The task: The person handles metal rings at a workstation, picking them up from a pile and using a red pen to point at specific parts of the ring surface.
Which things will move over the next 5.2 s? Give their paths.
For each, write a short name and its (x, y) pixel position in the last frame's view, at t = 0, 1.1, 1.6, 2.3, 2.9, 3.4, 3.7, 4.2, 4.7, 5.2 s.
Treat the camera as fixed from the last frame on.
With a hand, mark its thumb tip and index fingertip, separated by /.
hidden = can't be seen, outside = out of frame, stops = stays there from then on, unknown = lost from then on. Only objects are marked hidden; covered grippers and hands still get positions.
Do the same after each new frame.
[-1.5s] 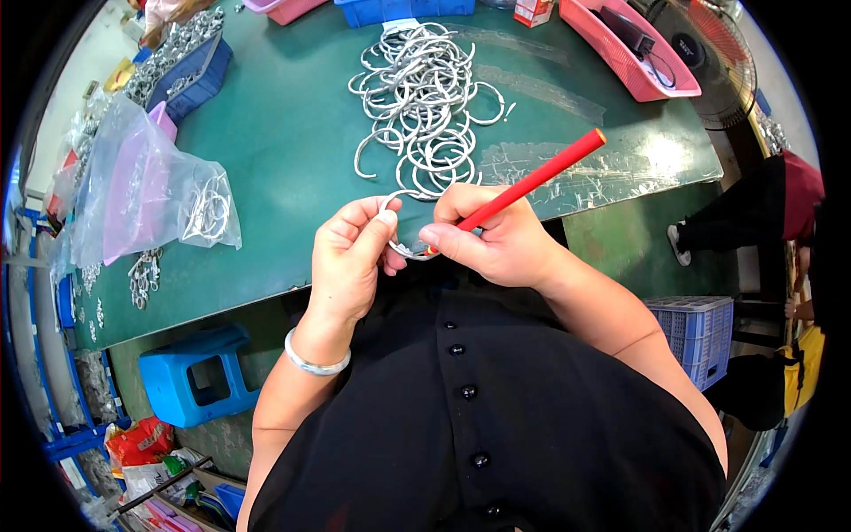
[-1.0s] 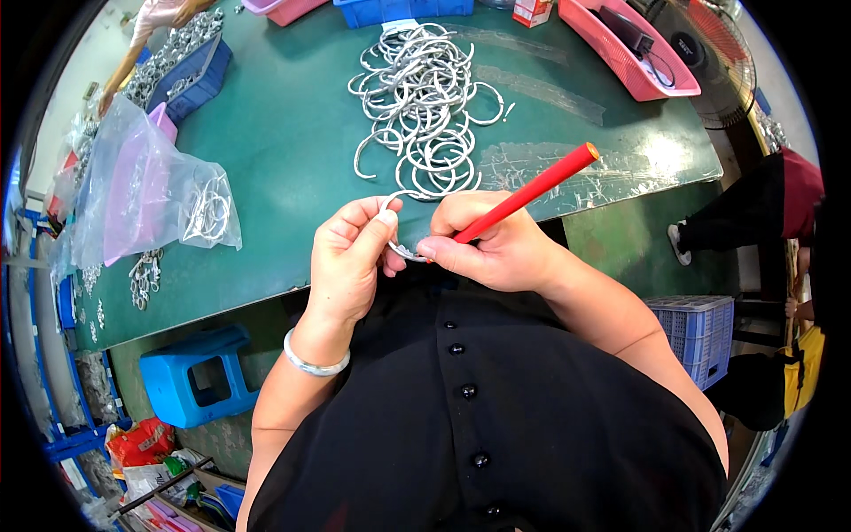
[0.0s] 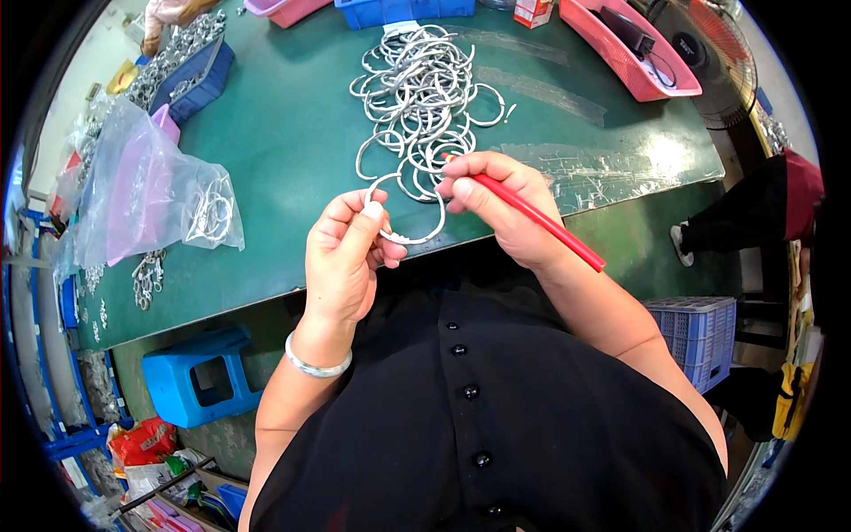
red pencil: (527, 210) (526, 227) (501, 257) (500, 251) (525, 233) (521, 228) (521, 230) (528, 171) (471, 137) (469, 106)
silver open metal ring: (406, 209) (407, 206) (399, 215) (401, 211) (414, 203) (430, 210) (415, 201) (71, 185) (109, 168) hidden
left hand: (372, 202)/(383, 197) (374, 221)/(377, 196) (374, 215)/(386, 193) (383, 213)/(403, 199) (378, 219)/(388, 198) (400, 239)/(402, 220) (382, 225)/(390, 216) (83, 230)/(78, 214) (100, 183)/(103, 178) (97, 183)/(95, 167)
right hand: (462, 178)/(448, 168) (458, 203)/(459, 178) (447, 229)/(444, 214) (435, 224)/(438, 201) (468, 195)/(469, 176) (467, 192)/(469, 168) (467, 195)/(463, 167) (486, 135)/(485, 122) (458, 111)/(443, 99) (460, 81)/(450, 71)

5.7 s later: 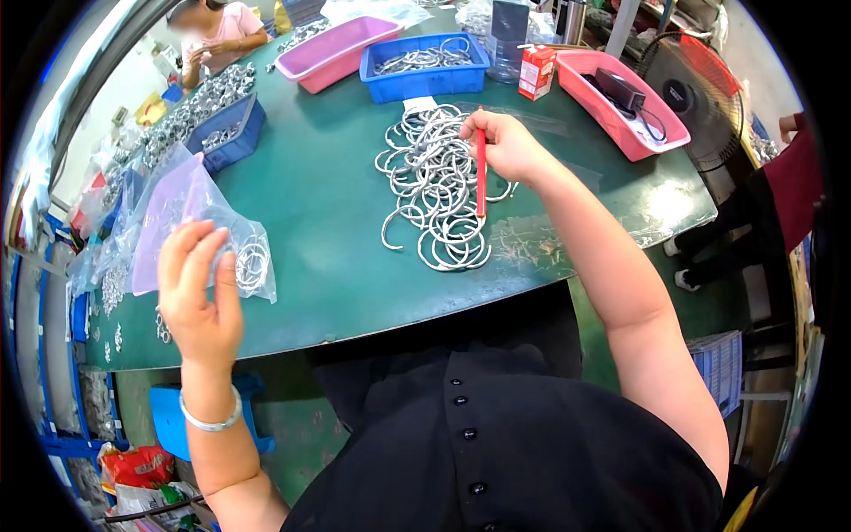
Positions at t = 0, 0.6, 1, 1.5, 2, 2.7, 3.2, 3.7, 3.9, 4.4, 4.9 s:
red pencil: (481, 165) (442, 145) (448, 133) (442, 138) (458, 133) (510, 268) (510, 269) (498, 291) (474, 305) (469, 307) (477, 302)
silver open metal ring: hidden hidden hidden hidden (462, 123) (418, 234) (415, 239) (413, 253) (402, 264) (401, 265) (413, 264)
left hand: (222, 254)/(217, 234) (312, 279)/(310, 265) (335, 284)/(334, 271) (354, 293)/(352, 280) (366, 287)/(367, 267) (386, 250)/(388, 239) (380, 254)/(385, 242) (383, 265)/(391, 245) (384, 268)/(396, 249) (391, 270)/(406, 251) (401, 272)/(418, 256)
right hand: (476, 147)/(464, 140) (456, 131)/(440, 128) (461, 125)/(444, 126) (456, 132)/(444, 131) (463, 114)/(449, 109) (459, 234)/(461, 223) (455, 236)/(460, 227) (452, 257)/(457, 244) (436, 277)/(442, 264) (427, 285)/(433, 269) (430, 278)/(441, 259)

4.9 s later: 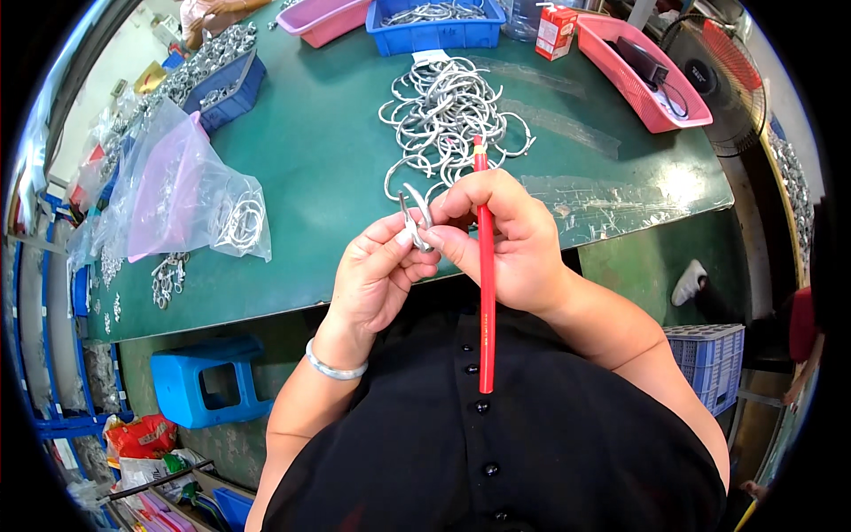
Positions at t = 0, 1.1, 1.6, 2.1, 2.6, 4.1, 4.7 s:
red pencil: (487, 263) (537, 214) outside (470, 112) (421, 181) (485, 246) (442, 269)
silver open metal ring: (416, 219) (443, 205) hidden hidden hidden hidden hidden
silver open metal ring: hidden hidden hidden hidden hidden (396, 199) (393, 231)
left hand: (403, 228)/(423, 211) (414, 234)/(409, 212) (393, 235)/(394, 219) (395, 237)/(399, 222) (393, 236)/(396, 222) (372, 221)/(385, 217) (374, 231)/(393, 214)
right hand: (435, 234)/(448, 213) (473, 191)/(481, 174) outside (465, 95)/(458, 86) (414, 160)/(403, 157) (438, 216)/(437, 197) (409, 240)/(402, 212)

